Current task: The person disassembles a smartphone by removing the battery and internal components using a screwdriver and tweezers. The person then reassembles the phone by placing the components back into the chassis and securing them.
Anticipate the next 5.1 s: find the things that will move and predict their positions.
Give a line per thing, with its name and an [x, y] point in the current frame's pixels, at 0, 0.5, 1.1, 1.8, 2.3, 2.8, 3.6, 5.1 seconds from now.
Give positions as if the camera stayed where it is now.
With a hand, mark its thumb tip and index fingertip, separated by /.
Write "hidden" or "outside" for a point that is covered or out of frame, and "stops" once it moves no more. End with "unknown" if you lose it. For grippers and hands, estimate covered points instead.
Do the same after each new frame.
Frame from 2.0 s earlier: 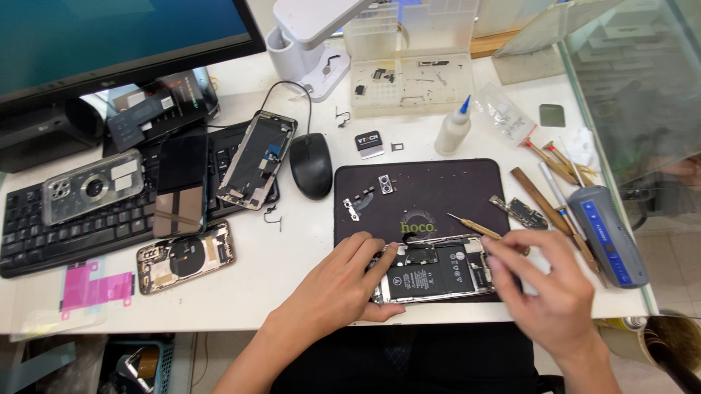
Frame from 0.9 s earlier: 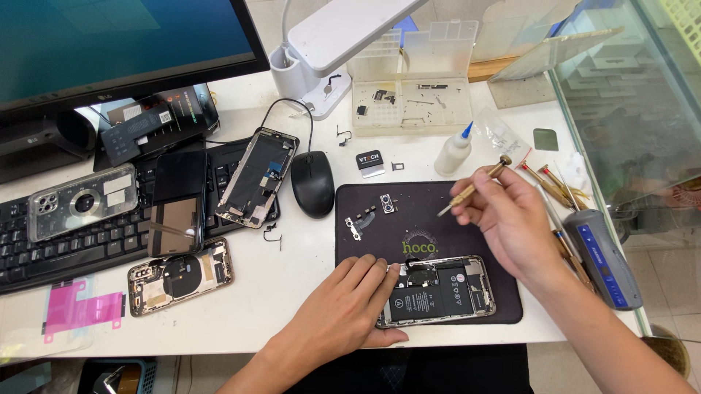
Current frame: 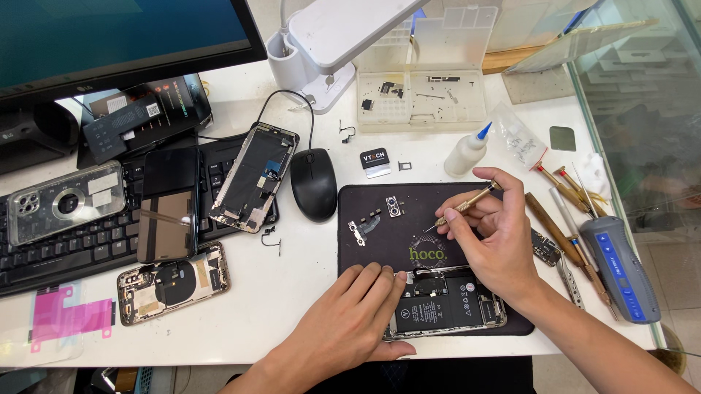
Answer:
brass precision screwdriver: [466, 205] [454, 197] [467, 208] [487, 216] [487, 216] [483, 213] [445, 292] [429, 304]
open silver phone chassis: [444, 303] [433, 295] [445, 306] [464, 312] [463, 311] [458, 307] [461, 283] [454, 283]
left hand: [410, 354]/[396, 274] [400, 347]/[386, 266] [411, 357]/[396, 276] [429, 366]/[412, 283] [426, 366]/[410, 283] [420, 358]/[407, 278] [425, 331]/[407, 257] [414, 329]/[401, 258]
right hand: [451, 213]/[472, 172] [442, 203]/[463, 164] [458, 214]/[475, 177] [477, 225]/[496, 180] [476, 224]/[497, 179] [472, 221]/[492, 176] [451, 306]/[464, 303] [424, 327]/[420, 297]

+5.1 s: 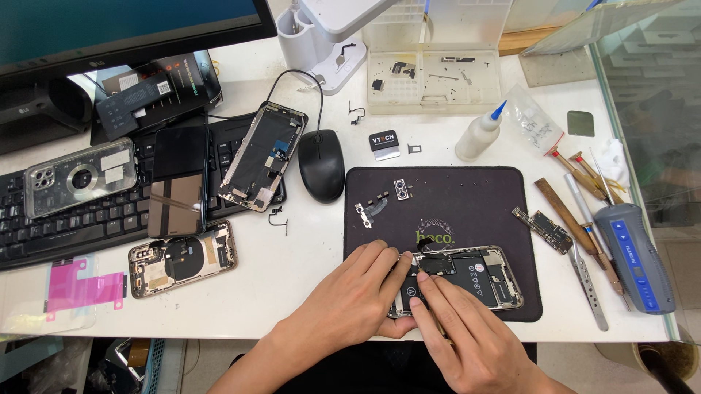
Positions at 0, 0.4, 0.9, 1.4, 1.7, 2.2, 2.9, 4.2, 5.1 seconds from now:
brass precision screwdriver: [429, 302] [429, 304] [430, 296] [428, 289] [427, 287] [427, 286] [427, 286] [468, 197] [470, 201]
left hand: [413, 325]/[403, 255] [412, 326]/[404, 256] [415, 325]/[407, 252] [415, 318]/[409, 250] [416, 323]/[410, 250] [415, 324]/[409, 250] [412, 322]/[406, 249] [416, 320]/[407, 240] [415, 321]/[406, 242]
right hand: [424, 324]/[421, 295] [426, 323]/[423, 296] [426, 316]/[424, 286] [429, 320]/[426, 282] [432, 320]/[429, 283] [429, 314]/[430, 279] [425, 310]/[425, 276] [464, 196]/[475, 170] [469, 193]/[479, 166]

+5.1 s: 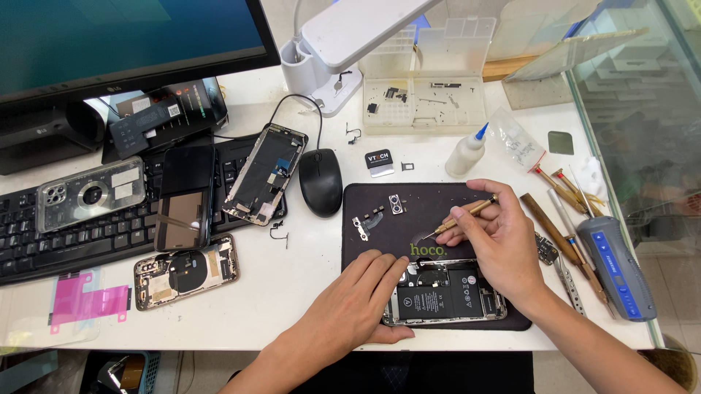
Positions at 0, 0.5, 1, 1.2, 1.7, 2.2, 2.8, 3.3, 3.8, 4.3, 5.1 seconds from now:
brass precision screwdriver: [459, 219] [459, 218] [462, 218] [462, 218] [466, 222] [472, 224] [472, 237] [474, 237] [472, 308] [430, 306] [423, 300]
right hand: [458, 211]/[467, 186] [454, 210]/[464, 187] [454, 207]/[465, 187] [452, 209]/[463, 190] [456, 214]/[467, 193] [465, 220]/[478, 192] [461, 240]/[478, 208] [462, 240]/[478, 208] [472, 313]/[492, 302] [433, 314]/[432, 305] [427, 311]/[426, 298]

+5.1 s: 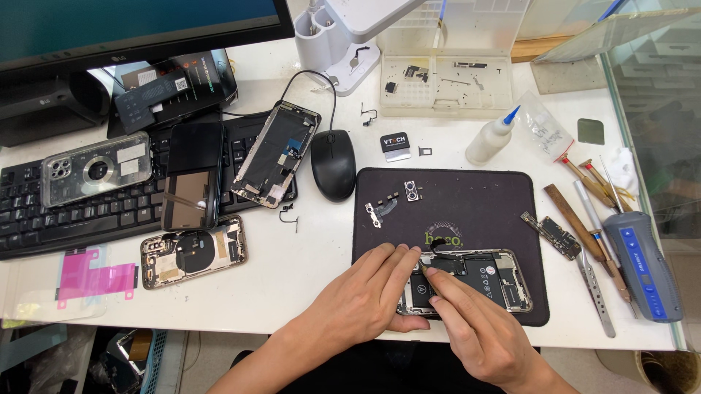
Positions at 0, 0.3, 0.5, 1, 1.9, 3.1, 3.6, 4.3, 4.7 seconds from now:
brass precision screwdriver: [436, 291] [436, 292] [436, 291] [439, 291] [485, 286] [483, 284] [499, 293] [459, 289] [455, 284]
open silver phone chassis: [462, 283] [463, 284] [461, 283] [467, 282] [468, 284] [470, 285] [473, 282] [480, 278] [479, 277]
left hand: [425, 330]/[408, 250] [424, 331]/[410, 251] [423, 330]/[409, 251] [429, 329]/[415, 249] [439, 303]/[431, 267] [436, 295]/[431, 281] [436, 325]/[433, 262] [440, 321]/[423, 255] [439, 319]/[422, 254]
right hand: [440, 302]/[440, 289] [441, 302]/[441, 289] [439, 303]/[439, 288] [433, 305]/[438, 282] [496, 276]/[494, 264] [492, 276]/[490, 266] [505, 290]/[516, 279] [456, 300]/[467, 293] [455, 293]/[461, 284]

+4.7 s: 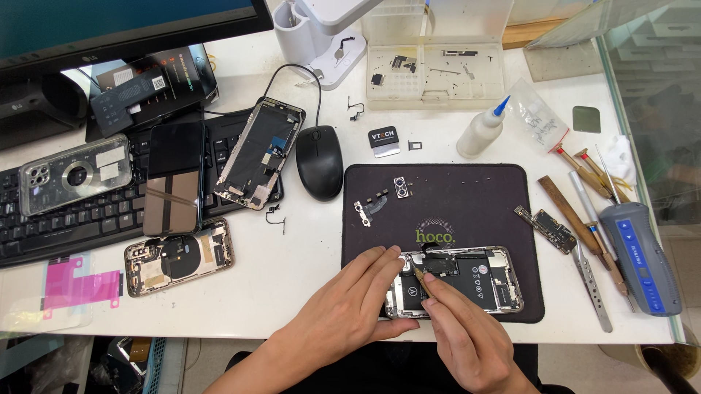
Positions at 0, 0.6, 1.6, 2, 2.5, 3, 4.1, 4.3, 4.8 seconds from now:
right hand: [429, 299]/[434, 290] [428, 298]/[434, 287] [420, 299]/[431, 284] [417, 295]/[431, 282] [406, 297]/[427, 280] [407, 302]/[415, 282] [414, 310]/[420, 284] stops

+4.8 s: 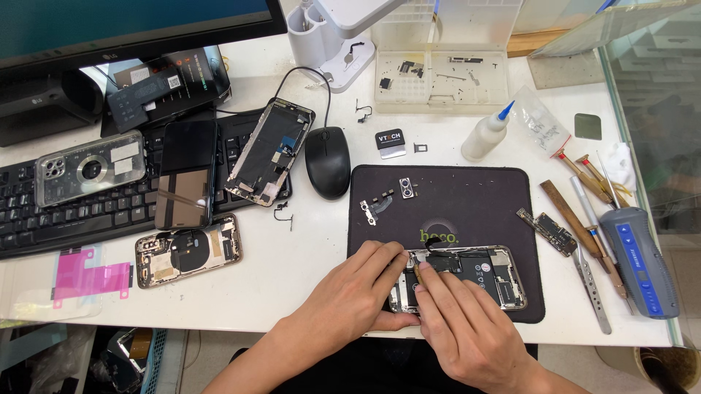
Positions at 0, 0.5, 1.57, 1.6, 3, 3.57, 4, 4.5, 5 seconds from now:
brass precision screwdriver: [423, 287] [423, 289] [529, 355] [525, 348] hidden [589, 356] [484, 370] [540, 266] [543, 256]
black L-shaped phone battery: [459, 277] [459, 277] [459, 277] [459, 277] [430, 272] [535, 309] [409, 381] [272, 303] [292, 282]
left hand: [412, 322]/[400, 257] [412, 324]/[400, 257] [408, 327]/[400, 244] [407, 327]/[399, 244] [397, 324]/[392, 243] [402, 331]/[393, 247] [399, 366]/[402, 347] [266, 293]/[266, 288] [291, 293]/[272, 261]
right hand: [418, 311]/[424, 283] [411, 310]/[421, 284] [491, 321]/[502, 295] [488, 318]/[493, 288] [428, 327]/[409, 292] [574, 309]/[618, 293] [448, 337]/[461, 302] [522, 258]/[529, 243] [532, 248]/[540, 234]

